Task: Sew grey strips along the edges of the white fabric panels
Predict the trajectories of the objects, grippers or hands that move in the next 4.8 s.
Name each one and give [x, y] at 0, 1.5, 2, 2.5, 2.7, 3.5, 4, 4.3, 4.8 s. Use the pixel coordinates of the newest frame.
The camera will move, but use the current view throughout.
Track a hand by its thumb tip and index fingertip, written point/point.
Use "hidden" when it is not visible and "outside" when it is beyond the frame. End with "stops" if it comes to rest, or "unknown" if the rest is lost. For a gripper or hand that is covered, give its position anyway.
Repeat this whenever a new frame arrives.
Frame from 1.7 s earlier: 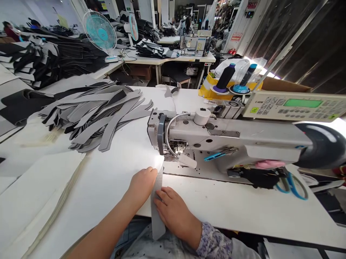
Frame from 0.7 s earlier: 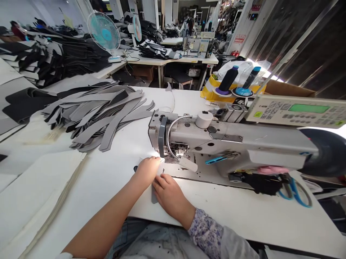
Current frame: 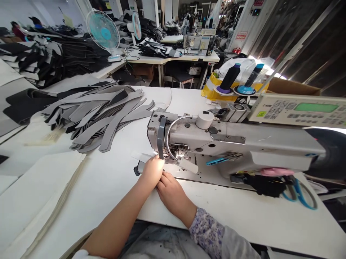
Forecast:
grey fabric strip: [147, 158] hidden [167, 101] stops
grey fabric strip: [117, 121] [117, 121] [125, 132] [134, 146] [143, 200] [154, 221] [153, 214] [151, 210] [147, 213]
right hand: [157, 185]/[154, 184] [163, 178]/[157, 173] [163, 175]/[160, 174] [155, 180]/[147, 172] [149, 198]/[146, 194] [159, 215]/[151, 206] [158, 207]/[151, 199] [157, 200]/[150, 191] [156, 198]/[149, 188]

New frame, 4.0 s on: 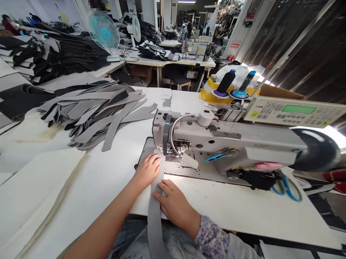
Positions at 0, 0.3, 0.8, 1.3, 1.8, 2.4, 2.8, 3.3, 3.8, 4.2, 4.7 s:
grey fabric strip: [155, 209] [152, 205] [149, 208] [154, 192] [154, 196] [150, 203] [146, 210] [159, 201] [156, 208] [154, 214] [151, 221]
white fabric panels: hidden hidden hidden hidden outside outside [101, 187] [133, 215] [134, 209] [138, 204] [136, 202]
right hand: [159, 202]/[152, 194] [158, 195]/[151, 187] [157, 194]/[151, 184] [151, 233]/[150, 234] [151, 233]/[155, 234] [155, 235]/[157, 240] [153, 208]/[143, 200] [155, 204]/[149, 200] [156, 193]/[151, 191] [158, 190]/[152, 183] [158, 189]/[152, 183]

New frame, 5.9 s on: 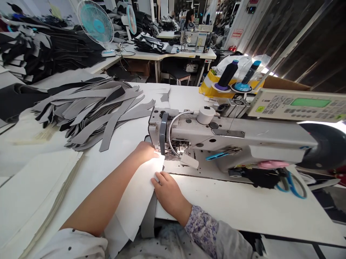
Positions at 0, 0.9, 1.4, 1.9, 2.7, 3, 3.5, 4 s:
grey fabric strip: [150, 216] [154, 204] [153, 205] [156, 193] [159, 177] [160, 172] [146, 160] [159, 165]
white fabric panels: [135, 198] [123, 173] [124, 168] [129, 155] [133, 143] [135, 140] [138, 135] [138, 135]
right hand: [158, 186]/[152, 182] [158, 179]/[153, 176] [156, 199]/[155, 195] [155, 206]/[152, 196] [155, 200]/[154, 190] [154, 199]/[154, 189] [155, 188]/[153, 178] [154, 191]/[153, 180]

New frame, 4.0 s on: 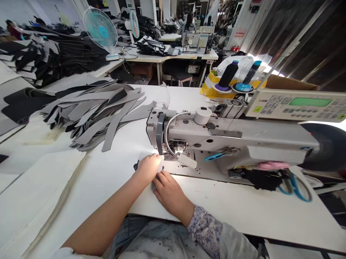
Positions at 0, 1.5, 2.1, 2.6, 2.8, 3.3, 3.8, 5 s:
grey fabric strip: [159, 165] [151, 153] [147, 154] [163, 107] [165, 105] [169, 101] stops
white fabric panels: [138, 135] [140, 134] [141, 131] [144, 126] hidden hidden hidden hidden
grey fabric strip: [116, 120] [116, 120] [116, 120] [116, 120] [116, 120] [116, 118] [151, 198] [153, 205]
left hand: [155, 163]/[157, 163] [156, 163]/[159, 163] [158, 156]/[159, 158] unknown
right hand: [153, 191]/[152, 180] [155, 183]/[154, 174] [158, 174]/[155, 169] [159, 175]/[156, 168] [160, 175]/[155, 169] [159, 174]/[153, 169] [153, 195]/[145, 189] [157, 206]/[150, 197]

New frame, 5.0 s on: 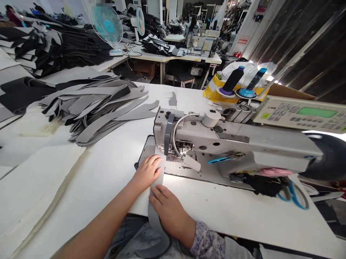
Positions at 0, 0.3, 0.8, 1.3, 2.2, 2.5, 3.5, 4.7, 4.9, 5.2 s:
grey fabric strip: [154, 205] [151, 205] [147, 201] [147, 198] [143, 203] [147, 219] [154, 229] [152, 212] [151, 211] [152, 209]
white fabric panels: hidden hidden outside outside outside [119, 179] [136, 206] [134, 201] [134, 199] [134, 197]
left hand: [159, 167]/[163, 160] [160, 165]/[163, 158] [18, 188]/[18, 183] outside [23, 208]/[34, 200] [128, 221]/[149, 204] [152, 160]/[152, 162] [157, 157]/[155, 156] unknown
right hand: [156, 206]/[150, 197] [154, 207]/[148, 193] [152, 224]/[142, 216] [147, 237]/[148, 233] [153, 232]/[141, 232] [155, 194]/[146, 187] [159, 191]/[152, 189] [157, 188]/[153, 184] [157, 187]/[153, 183] [159, 182]/[155, 179]

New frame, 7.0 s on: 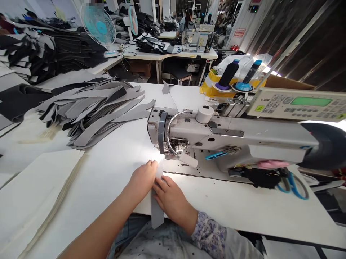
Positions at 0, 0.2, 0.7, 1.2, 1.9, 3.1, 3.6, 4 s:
grey fabric strip: [159, 176] [160, 172] [160, 172] [146, 158] [158, 167] [147, 151] [160, 105] hidden
white fabric panels: [132, 147] [134, 145] [136, 141] [139, 136] [139, 134] [140, 130] [143, 127] hidden
left hand: [151, 171]/[155, 170] [153, 169]/[154, 173] [152, 167]/[155, 171] [157, 162]/[159, 163] [153, 163]/[157, 164] [158, 154]/[159, 156] unknown
right hand: [154, 196]/[152, 183] [153, 193]/[151, 182] [154, 202]/[155, 192] [152, 195]/[152, 179] [156, 187]/[155, 181] [161, 173]/[155, 169] stops

